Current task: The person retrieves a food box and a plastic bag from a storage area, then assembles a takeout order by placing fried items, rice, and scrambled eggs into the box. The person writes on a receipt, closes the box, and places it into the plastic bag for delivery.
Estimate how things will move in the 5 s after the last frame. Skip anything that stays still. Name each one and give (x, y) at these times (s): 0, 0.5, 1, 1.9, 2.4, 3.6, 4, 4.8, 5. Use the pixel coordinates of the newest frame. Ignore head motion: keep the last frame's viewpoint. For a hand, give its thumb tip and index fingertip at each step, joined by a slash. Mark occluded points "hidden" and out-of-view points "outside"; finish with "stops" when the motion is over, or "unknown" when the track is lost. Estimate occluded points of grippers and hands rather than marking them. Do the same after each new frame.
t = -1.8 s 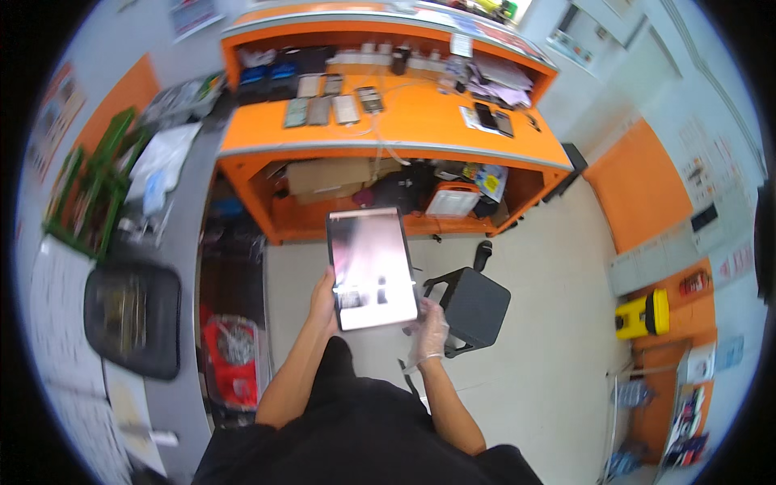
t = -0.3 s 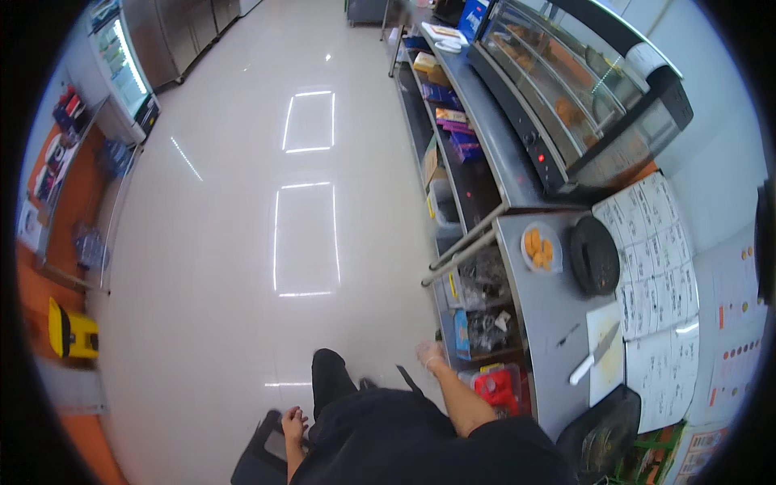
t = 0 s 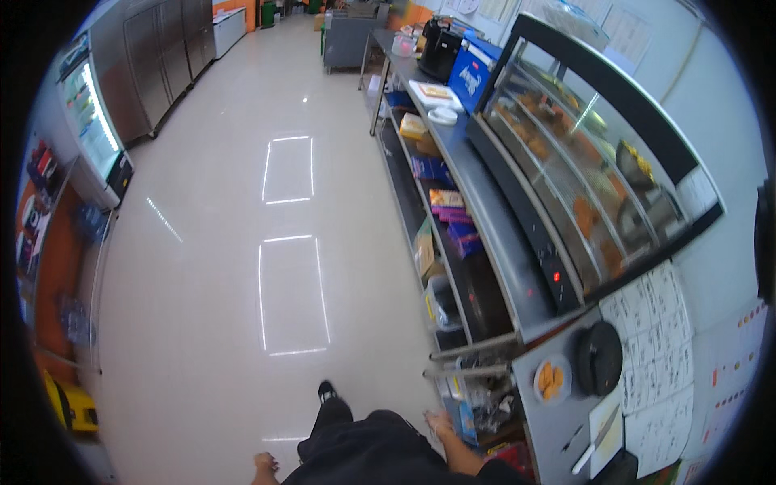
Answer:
yellow and white takeout box: (434, 92) (434, 92) (426, 85) (465, 93) (455, 85) (429, 52) (443, 36) (446, 36) (448, 32)
blue cooler lid: (484, 47) (484, 47) (484, 47) (484, 47) (484, 47) (484, 47) (488, 53) (509, 40) (514, 48)
left hand: (270, 451)/(270, 451) (335, 200)/(333, 199) (413, 103)/(413, 89) (429, 102)/(431, 104) (420, 87)/(417, 90) (420, 60)/(431, 58) (450, 48)/(460, 51) (468, 36)/(477, 36) (466, 43)/(474, 42)
right hand: (423, 412)/(429, 417) (400, 342)/(403, 344) (395, 229)/(397, 234) (442, 113)/(460, 115) (440, 112)/(458, 116) (416, 78)/(417, 74) (465, 79)/(467, 74) (495, 110)/(496, 112) (490, 123)/(492, 130)

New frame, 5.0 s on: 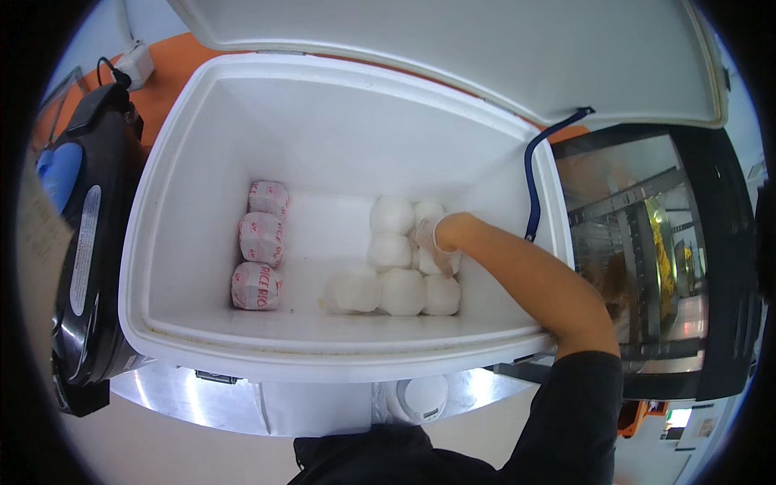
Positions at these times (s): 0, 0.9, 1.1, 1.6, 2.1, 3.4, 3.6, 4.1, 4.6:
yellow and white takeout box: (42, 261) (83, 362) (192, 447) (511, 386) (584, 338) (577, 332) (585, 332) (601, 331) (597, 325)
blue cooler lid: (473, 48) (508, 252) (597, 424) (597, 424) hidden hidden hidden hidden hidden
white wrapped rice ball: (436, 257) (520, 470) (498, 457) (583, 430) (608, 350) (633, 336) stops
left hand: (81, 152)/(90, 112) (120, 255)/(110, 203) (215, 388)/(193, 329) (505, 385)/(506, 373) (576, 334)/(579, 329) (571, 336)/(569, 334) (580, 336)/(576, 338) (600, 329)/(594, 328) (600, 332)/(593, 318)
right hand: (437, 268)/(421, 251) (501, 439)/(472, 415) (482, 433)/(470, 417) (563, 423)/(561, 413) (588, 343)/(583, 335) (603, 329)/(606, 314) (605, 326)/(608, 313) (609, 327)/(607, 316) (616, 321)/(620, 306)

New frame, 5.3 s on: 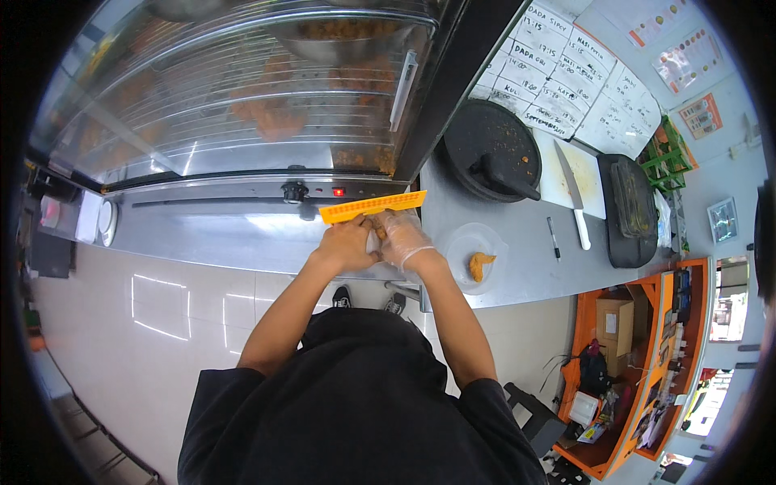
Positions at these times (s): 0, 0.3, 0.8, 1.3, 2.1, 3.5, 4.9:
yellow and white takeout box: (373, 221) (377, 228) (376, 226) (364, 218) (444, 245) (487, 230) (487, 230)
white wrapped rice ball: (371, 242) (370, 241) (370, 240) (352, 243) (427, 257) (464, 242) (464, 242)
left hand: (379, 258)/(371, 222) (373, 260)/(373, 218) (370, 259)/(366, 225) (353, 263)/(352, 237) (415, 264)/(424, 252) (104, 223)/(105, 224) (541, 395)/(530, 407)
right hand: (382, 248)/(375, 215) (433, 247)/(436, 225) (422, 250)/(418, 231) (387, 244)/(386, 223) (456, 303)/(460, 301) (335, 322)/(339, 319) (455, 387)/(451, 384)

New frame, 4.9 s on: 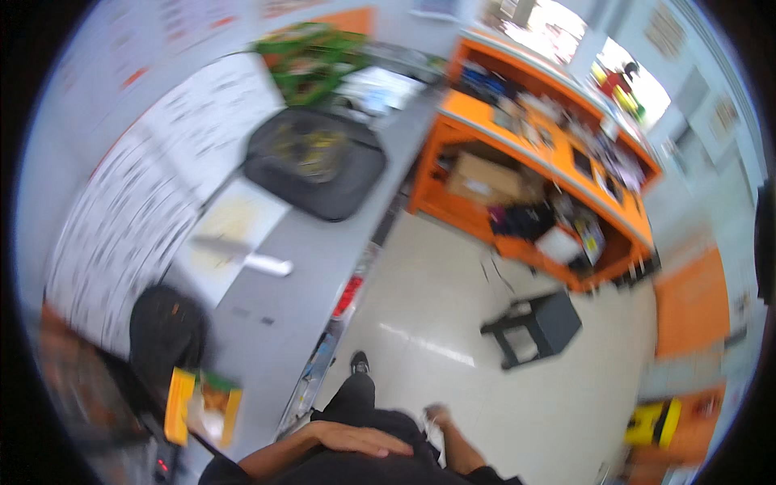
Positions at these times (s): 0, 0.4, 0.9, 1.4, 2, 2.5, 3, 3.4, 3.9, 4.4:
clear plastic bag of green sauce packets: hidden (353, 248) (353, 248) (353, 248) (424, 187) (416, 77) (414, 81) (419, 65) stops
left hand: (384, 453)/(410, 451) (446, 343)/(453, 348) (500, 294)/(498, 293) (350, 274)/(342, 269) (412, 205)/(411, 200) (424, 96)/(420, 92) (411, 87)/(408, 84) (409, 80)/(406, 75) (402, 85)/(399, 82) (412, 87)/(408, 85)
right hand: (424, 410)/(420, 412) (460, 374)/(458, 380) (505, 317)/(505, 317) (484, 318)/(483, 323) (470, 208)/(471, 207) (428, 88)/(426, 87) (408, 80)/(408, 85) (420, 80)/(420, 74) (430, 90)/(429, 88) (430, 92)/(427, 87)

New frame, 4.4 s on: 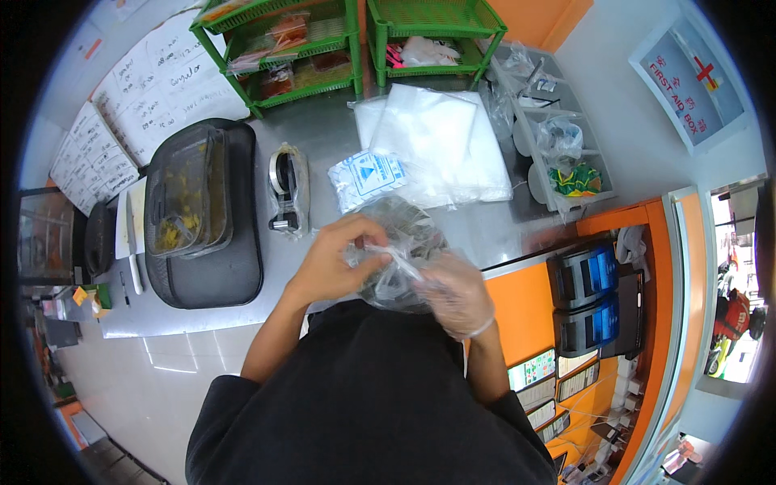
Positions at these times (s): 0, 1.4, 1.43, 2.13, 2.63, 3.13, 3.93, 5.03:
yellow and white takeout box: (91, 297) (91, 297) (91, 297) (91, 297) (91, 297) (91, 297) (91, 297) (103, 316)
clear plastic bag of green sauce packets: (395, 255) (467, 237) (469, 238) (473, 226) (461, 249) (459, 232) stops
green sauce packet: hidden hidden hidden (413, 259) (365, 212) (191, 353) (136, 306) (117, 314)
left hand: (382, 251)/(376, 243) (431, 209)/(431, 200) (431, 209)/(430, 202) (435, 265)/(423, 240) (362, 211)/(361, 193) (184, 360)/(183, 346) (111, 331)/(112, 331) (117, 313)/(118, 304)
right hand: (414, 288)/(416, 277) (560, 220)/(553, 213) (561, 223)/(555, 216) (528, 235)/(559, 208) (477, 225)/(488, 198) (198, 349)/(201, 344) (132, 302)/(137, 300) (114, 320)/(118, 317)

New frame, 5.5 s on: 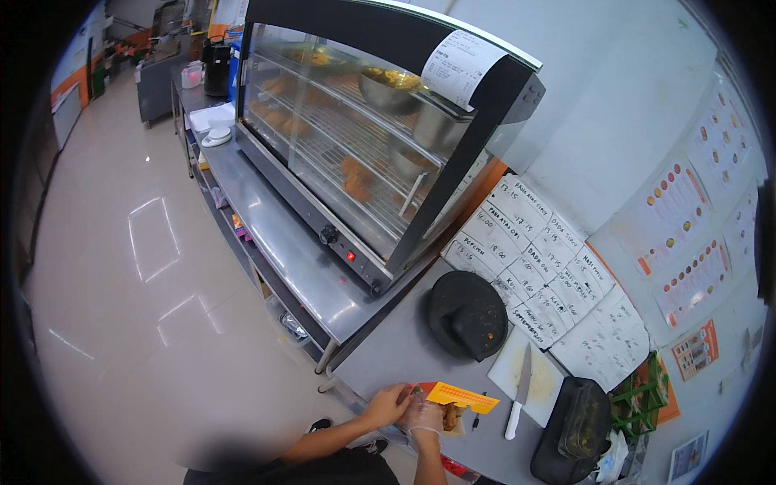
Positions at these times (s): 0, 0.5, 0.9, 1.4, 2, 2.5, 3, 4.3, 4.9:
yellow and white takeout box: (451, 409) (452, 411) (452, 408) (452, 408) (452, 408) (452, 408) (458, 415) (461, 401) (466, 404)
red sauce packet: hidden hidden hidden hidden (600, 399) (616, 410) (537, 458) hidden hidden
left hand: (412, 397)/(409, 386) (424, 402)/(414, 388) (371, 384)/(363, 374) (413, 460)/(403, 455) outside outside (430, 415)/(423, 407) (439, 411)/(432, 404) (446, 411)/(455, 401)
right hand: (414, 397)/(416, 397) (433, 432)/(439, 425) outside outside (602, 400)/(601, 402) (622, 410)/(618, 406) (546, 453)/(536, 445) (439, 416)/(444, 403) (456, 411)/(459, 403)

